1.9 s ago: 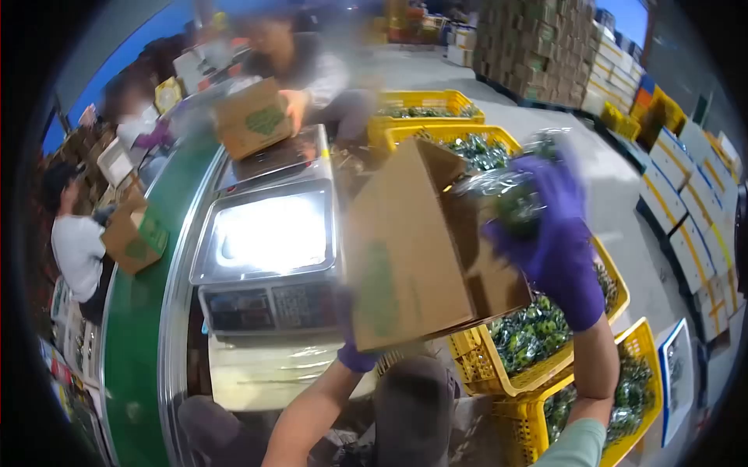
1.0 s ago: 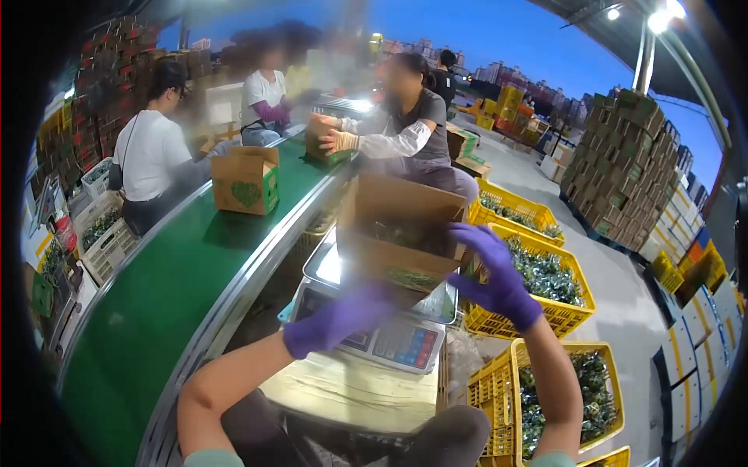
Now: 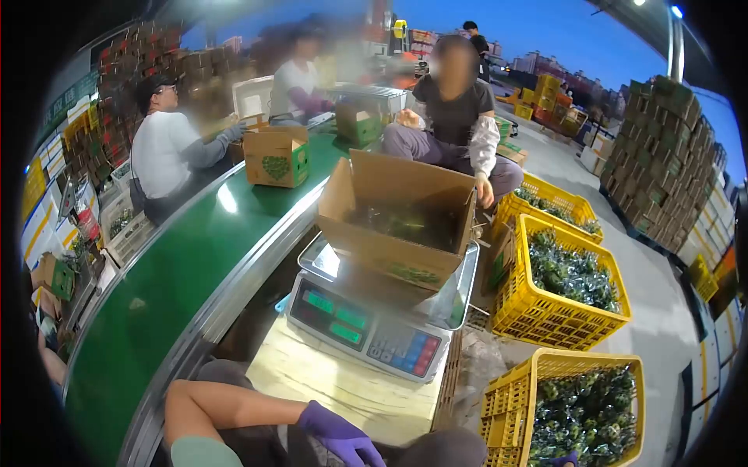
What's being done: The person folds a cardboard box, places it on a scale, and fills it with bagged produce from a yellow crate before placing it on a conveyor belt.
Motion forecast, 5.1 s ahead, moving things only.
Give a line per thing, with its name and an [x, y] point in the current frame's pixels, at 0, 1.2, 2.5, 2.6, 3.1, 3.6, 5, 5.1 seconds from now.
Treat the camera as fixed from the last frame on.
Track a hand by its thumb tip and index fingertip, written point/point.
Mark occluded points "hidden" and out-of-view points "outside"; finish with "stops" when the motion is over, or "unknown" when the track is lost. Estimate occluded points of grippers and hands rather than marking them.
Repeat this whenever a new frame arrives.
bagged green produce: hidden hidden hidden hidden [457, 174] [404, 203] hidden hidden
right hand: [571, 466]/outside [503, 222]/[487, 192] [514, 460]/[520, 457] [521, 460]/[528, 455] [482, 218]/[483, 179] [429, 198]/[431, 185] unknown

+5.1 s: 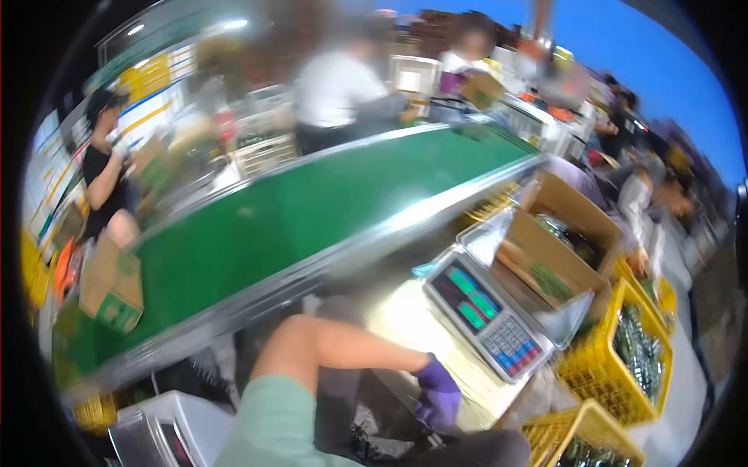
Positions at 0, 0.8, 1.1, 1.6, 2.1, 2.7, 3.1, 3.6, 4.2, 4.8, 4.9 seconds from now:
bagged green produce: hidden outside [628, 439] [627, 410] hidden hidden hidden hidden hidden hidden hidden
bagged green produce: hidden hidden hidden hidden hidden hidden hidden hidden [677, 297] [557, 216] [557, 216]
left hand: [444, 424]/[440, 427] [443, 422]/[440, 424] [428, 437]/[435, 433] [435, 447]/[451, 442] [443, 445]/[447, 438] [448, 460]/[451, 452] [445, 457]/[450, 453] [445, 452]/[452, 447] [430, 427]/[444, 424] [414, 426]/[433, 425] [413, 424]/[433, 426]
right hand: [546, 458]/[552, 458] outside [627, 452]/[640, 438] [617, 433]/[628, 423] unknown

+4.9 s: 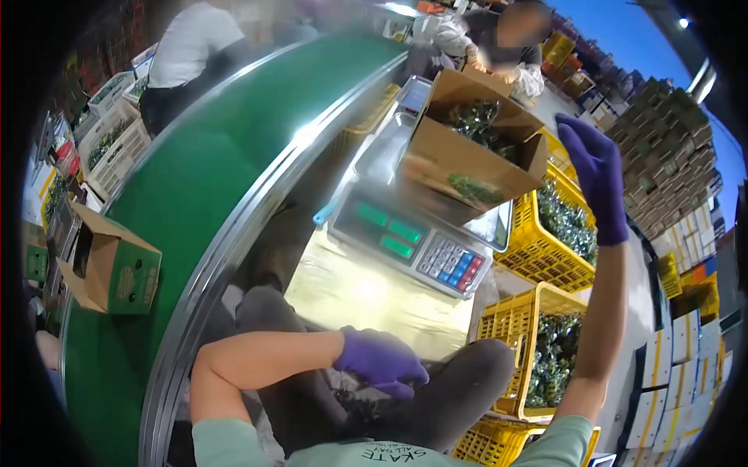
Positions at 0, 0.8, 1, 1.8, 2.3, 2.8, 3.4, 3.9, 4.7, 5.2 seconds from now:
bagged green produce: [473, 120] [473, 120] [478, 115] [581, 132] hidden hidden hidden hidden hidden hidden
bagged green produce: hidden hidden hidden hidden hidden hidden [598, 135] [581, 392] hidden hidden
left hand: [409, 398]/[423, 384] [412, 407]/[427, 390] [410, 405]/[423, 388] [412, 409]/[428, 390] [414, 405]/[423, 387] [410, 409]/[425, 391] [415, 407]/[430, 389] [436, 404]/[440, 388] [472, 402]/[460, 393] [473, 381]/[460, 380]
right hand: [562, 131]/[557, 121] [528, 137]/[534, 125] [493, 107]/[506, 110] [621, 158]/[612, 153] [581, 372]/[580, 378] [566, 171]/[567, 154] [615, 138]/[606, 142] [577, 407]/[586, 402] [580, 363]/[594, 360] [559, 338]/[552, 342]

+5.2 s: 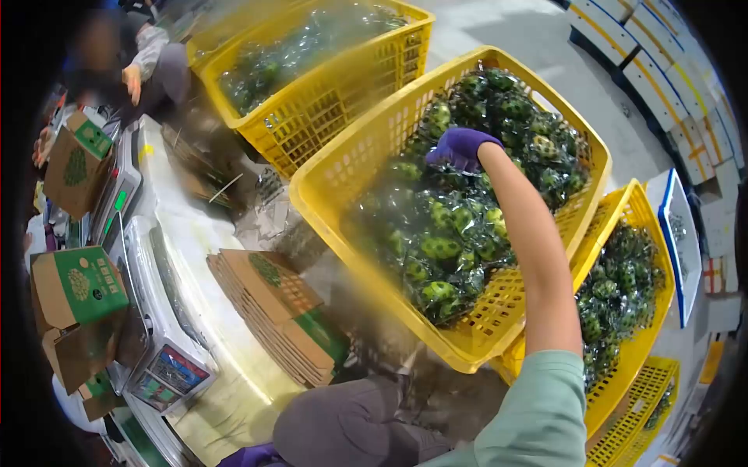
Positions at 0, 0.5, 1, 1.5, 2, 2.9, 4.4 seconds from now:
bagged green produce: hidden hidden hidden [416, 161] [360, 114] hidden hidden
left hand: outside/[293, 458] outside/[286, 449] outside/[279, 446] outside/[265, 454] outside outside outside
right hand: [429, 178]/[438, 176] [419, 221]/[415, 222] [425, 149]/[430, 133] [409, 168]/[409, 142] [397, 85]/[382, 73] unknown

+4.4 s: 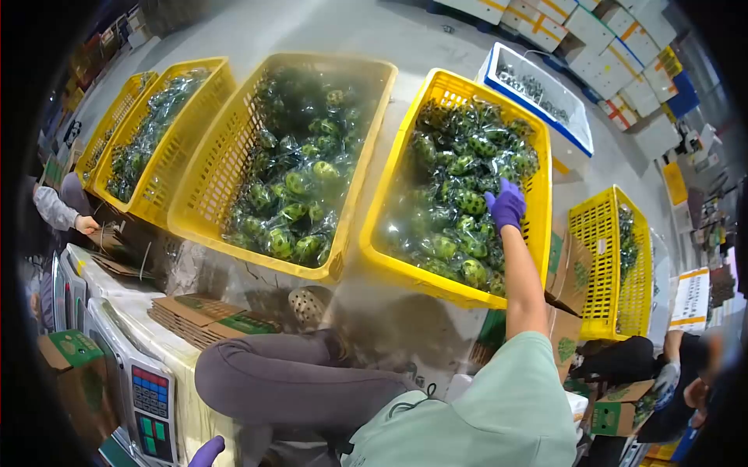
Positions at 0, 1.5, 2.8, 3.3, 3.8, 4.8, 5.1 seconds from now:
brown and green cardboard box: [79, 385] [79, 385] [79, 385] [79, 385] [76, 390] outside outside
left hand: outside/[219, 444] [248, 446]/[242, 417] outside unknown
right hand: [489, 196]/[502, 182] [464, 186]/[468, 194] unknown

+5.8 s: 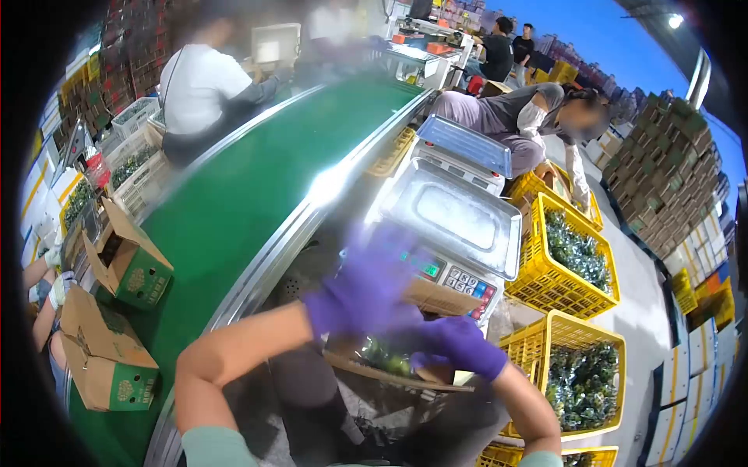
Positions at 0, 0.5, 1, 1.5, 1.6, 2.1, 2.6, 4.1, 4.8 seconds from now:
brown and green cardboard box: [403, 333] [403, 331] [403, 356] [400, 383] [399, 382] [265, 169] [363, 121] stops
folding cardboard box: hidden hidden hidden hidden hidden hidden hidden [547, 334] [507, 376]
left hand: [410, 306]/[416, 249] [418, 355]/[412, 313] [410, 329]/[412, 278] [420, 358]/[426, 309] [418, 354]/[424, 300] [369, 344]/[353, 280] [384, 319]/[379, 267] [469, 391]/[466, 366] [447, 349]/[458, 288]
right hand: [425, 356]/[429, 338] [433, 364]/[442, 338] [423, 386]/[459, 358] [437, 417]/[422, 404] [439, 410]/[426, 393] [308, 175]/[307, 179] [460, 230]/[463, 213] [596, 347]/[599, 320] [566, 400]/[583, 351]

